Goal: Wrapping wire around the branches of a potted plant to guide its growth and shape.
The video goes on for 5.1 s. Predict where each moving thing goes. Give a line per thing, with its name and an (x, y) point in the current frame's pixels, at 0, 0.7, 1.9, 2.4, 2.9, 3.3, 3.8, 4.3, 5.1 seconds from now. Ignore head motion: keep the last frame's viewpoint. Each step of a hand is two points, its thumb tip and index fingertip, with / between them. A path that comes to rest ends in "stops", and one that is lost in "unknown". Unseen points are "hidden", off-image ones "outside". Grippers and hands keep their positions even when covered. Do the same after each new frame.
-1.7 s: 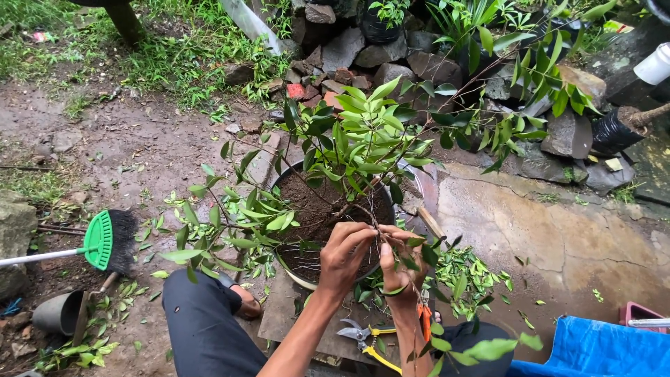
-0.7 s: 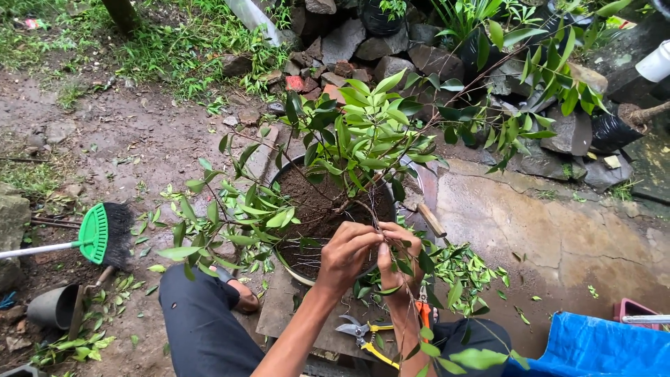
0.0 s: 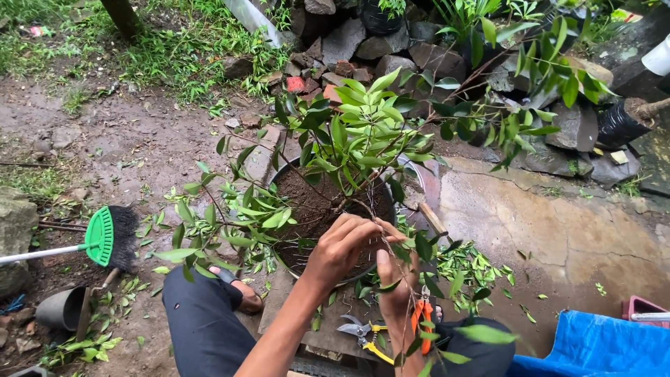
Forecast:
left hand: (371, 236)/(377, 226) (371, 225)/(375, 214) (376, 223)/(380, 222) (372, 225)/(381, 214) (345, 213)/(365, 205) (363, 216)/(368, 210) (360, 222)/(364, 217) (354, 211)/(366, 218) (345, 224)/(357, 212)
right hand: (382, 252)/(384, 239) (386, 253)/(388, 241) (384, 229)/(383, 219) (392, 214)/(385, 213) (394, 209)/(387, 211) (396, 209)/(387, 211) (394, 210)/(386, 213) (397, 209)/(388, 211) (392, 214)/(385, 214)

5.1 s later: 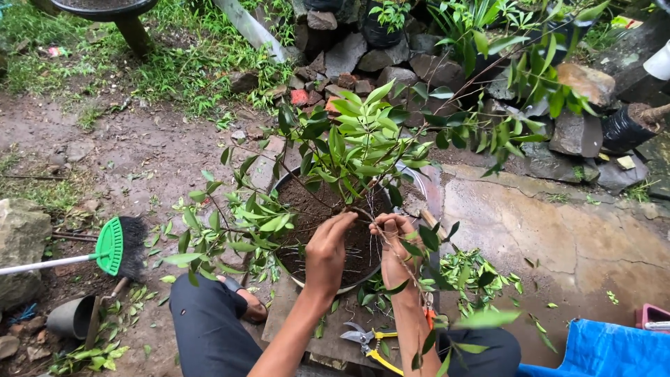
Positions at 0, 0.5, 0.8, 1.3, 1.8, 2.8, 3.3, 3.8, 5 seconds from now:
left hand: (345, 229)/(356, 217) (348, 226)/(352, 221) (346, 223)/(352, 220) (346, 222)/(354, 223) (366, 223)/(373, 222) (370, 225)/(376, 214) (363, 235)/(367, 225) (364, 235)/(369, 224) (360, 219)/(374, 219)
right hand: (390, 218)/(383, 219) (391, 221)/(383, 221) (391, 222)/(384, 222) (394, 220)/(386, 221) (396, 221)/(389, 223) (394, 240)/(401, 231) (388, 247)/(389, 239) (379, 245)/(382, 240) (378, 241)/(387, 227)

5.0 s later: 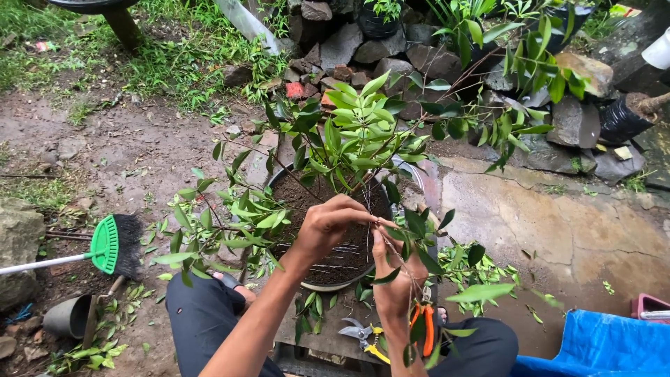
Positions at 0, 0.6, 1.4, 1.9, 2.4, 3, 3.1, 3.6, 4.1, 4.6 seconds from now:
left hand: (357, 218)/(371, 218) (369, 220)/(376, 214) (360, 223)/(377, 219) (370, 224)/(375, 214) (370, 217)/(370, 218) (373, 217)/(373, 220) (374, 216)/(372, 219) (366, 215)/(370, 217) stops
right hand: (376, 240)/(385, 226) (376, 240)/(382, 231) (378, 247)/(382, 237) (377, 248)/(381, 238) (386, 221)/(393, 216) (381, 224)/(390, 221) (383, 221)/(387, 221) (386, 216)/(384, 220) (385, 217)/(380, 222) (390, 223)/(383, 222)

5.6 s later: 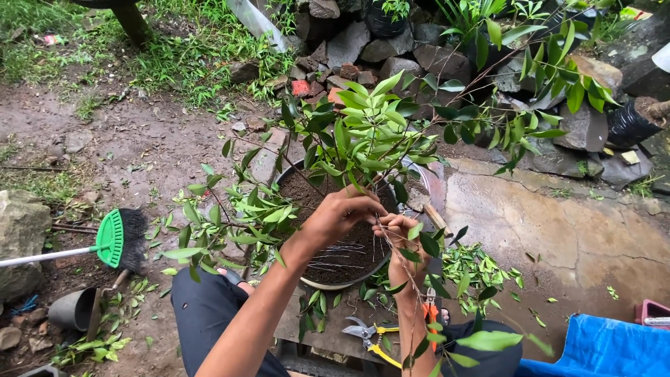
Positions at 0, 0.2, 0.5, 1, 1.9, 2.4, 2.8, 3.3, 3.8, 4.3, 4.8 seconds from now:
left hand: (373, 218)/(383, 215) (371, 218)/(381, 214) (372, 220)/(379, 217) (371, 221)/(379, 220) (372, 218)/(381, 225) (380, 223)/(378, 224) (379, 225)/(386, 216) (367, 223)/(373, 216) (368, 233)/(372, 220) (365, 233)/(370, 222) (342, 236)/(348, 226)
right hand: (394, 227)/(393, 226) (393, 226)/(394, 226) (393, 224)/(391, 225) (390, 223)/(392, 224) (372, 226)/(373, 224) (369, 230)/(374, 227) (374, 233)/(374, 228) (384, 229)/(379, 232) (389, 232)/(379, 230) (379, 236)/(377, 228) (375, 231)/(382, 221)

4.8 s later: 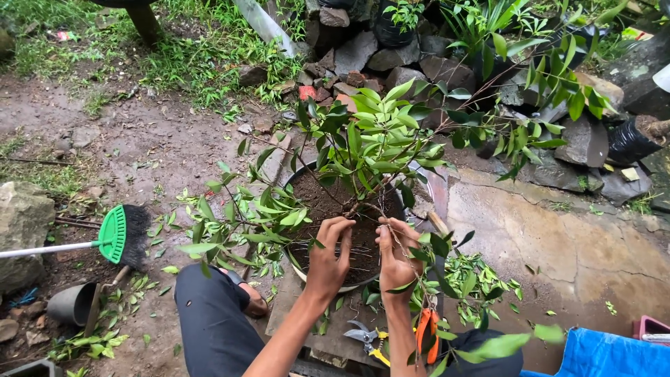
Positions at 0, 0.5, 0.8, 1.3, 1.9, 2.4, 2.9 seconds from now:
left hand: (349, 235)/(355, 225) (345, 236)/(351, 229) (346, 238)/(353, 229) (347, 239)/(353, 232) (346, 247)/(350, 239) (293, 304)/(316, 306) (277, 290)/(287, 284)
right hand: (383, 230)/(390, 221) (376, 225)/(382, 220) (372, 223)/(380, 220) (377, 221)/(381, 221) (376, 275)/(373, 265) (354, 286)/(353, 278) (367, 282)/(363, 275)

